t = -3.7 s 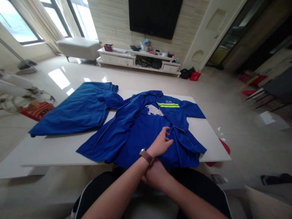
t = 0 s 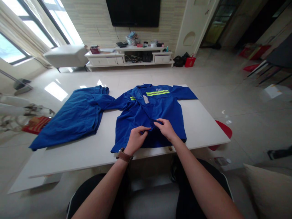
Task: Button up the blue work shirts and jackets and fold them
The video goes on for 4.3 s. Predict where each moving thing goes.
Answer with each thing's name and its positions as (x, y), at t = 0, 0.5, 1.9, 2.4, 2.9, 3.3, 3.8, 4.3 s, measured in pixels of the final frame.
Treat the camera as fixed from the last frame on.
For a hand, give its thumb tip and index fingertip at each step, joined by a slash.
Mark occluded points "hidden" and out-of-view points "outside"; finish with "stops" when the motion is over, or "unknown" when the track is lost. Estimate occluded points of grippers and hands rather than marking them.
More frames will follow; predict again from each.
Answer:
right hand: (154, 122)/(153, 122) (153, 121)/(152, 121) (149, 130)/(149, 129) (149, 129)/(150, 129) (147, 131)/(149, 128) (149, 129)/(150, 128) (150, 128)/(151, 127) (151, 128)/(151, 128)

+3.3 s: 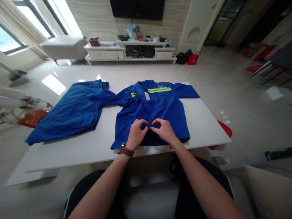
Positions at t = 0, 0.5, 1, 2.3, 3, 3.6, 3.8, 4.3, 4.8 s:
left hand: (146, 127)/(148, 125) (147, 127)/(149, 124) (148, 127)/(150, 125) (148, 126)/(149, 125) (147, 126)/(149, 125) (150, 127)/(153, 128) (152, 130)/(154, 132) (141, 146)/(145, 145) (150, 145)/(150, 144)
right hand: (150, 127)/(151, 126) (152, 126)/(152, 125) (153, 125)/(152, 126) (154, 126)/(152, 126) (154, 126)/(153, 126) (153, 123)/(155, 127) (154, 125)/(157, 129) (156, 138)/(152, 131) (162, 135)/(158, 137)

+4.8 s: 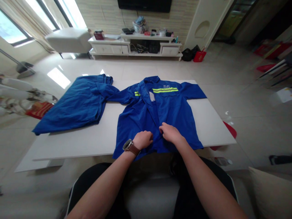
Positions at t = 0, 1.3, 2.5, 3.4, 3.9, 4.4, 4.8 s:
left hand: (153, 141)/(152, 141) (159, 124)/(159, 124) (158, 122)/(156, 122) (156, 121)/(151, 121) (155, 122)/(151, 120) (154, 121)/(148, 119) (157, 123)/(152, 119)
right hand: (165, 132)/(161, 134) (163, 121)/(161, 119) (159, 123)/(158, 121) (159, 124)/(157, 123) (158, 122)/(158, 123) stops

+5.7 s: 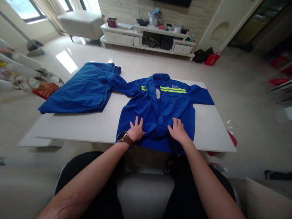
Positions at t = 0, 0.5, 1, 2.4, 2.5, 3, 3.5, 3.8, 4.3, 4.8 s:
blue work jacket with yellow reflective stripes: (158, 112) (158, 111) (157, 111) (157, 115) (157, 118) (156, 123) (156, 124) stops
left hand: (146, 132)/(144, 121) (140, 136)/(142, 129) (137, 133)/(140, 135) (137, 139)/(143, 126) (139, 138)/(141, 131) (143, 138)/(144, 135) (150, 136)/(154, 134) (157, 136)/(161, 134) (159, 136)/(161, 135) (157, 133)/(159, 130)
right hand: (169, 126)/(171, 120) (169, 144)/(170, 137) (169, 138)/(170, 134) (169, 136)/(168, 130) (168, 135)/(168, 132) (162, 133)/(162, 132) (164, 132)/(160, 132) (166, 130)/(164, 131) (165, 132)/(163, 134) (161, 130)/(161, 130)

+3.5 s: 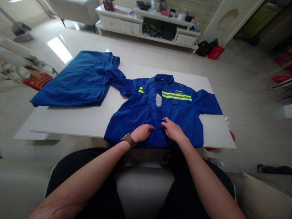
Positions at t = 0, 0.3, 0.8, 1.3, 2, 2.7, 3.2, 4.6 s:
left hand: (150, 131)/(155, 130) (158, 131)/(162, 130) (160, 132)/(162, 131) (158, 128)/(160, 126) (160, 128)/(157, 121) (161, 127)/(157, 122) (159, 128)/(155, 121) (159, 130)/(159, 125)

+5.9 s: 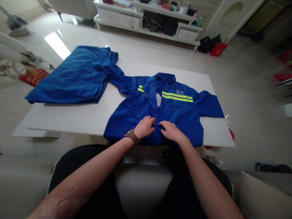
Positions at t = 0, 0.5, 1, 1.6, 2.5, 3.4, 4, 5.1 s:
blue work jacket with yellow reflective stripes: (157, 119) (156, 123) (159, 122) (161, 120) (165, 120) (164, 120) (160, 120) (161, 118)
left hand: (152, 128)/(154, 126) (151, 124)/(149, 122) (156, 107)/(156, 101) (161, 107)/(160, 102) (183, 101)/(181, 104) (181, 103)/(192, 91) (158, 110)/(159, 104) (165, 123)/(166, 121)
right hand: (161, 129)/(158, 126) (162, 130)/(156, 121) (162, 127)/(161, 120) (172, 120)/(171, 116) (175, 115)/(179, 109) (168, 120)/(169, 118) (167, 128)/(165, 122) (174, 122)/(169, 122)

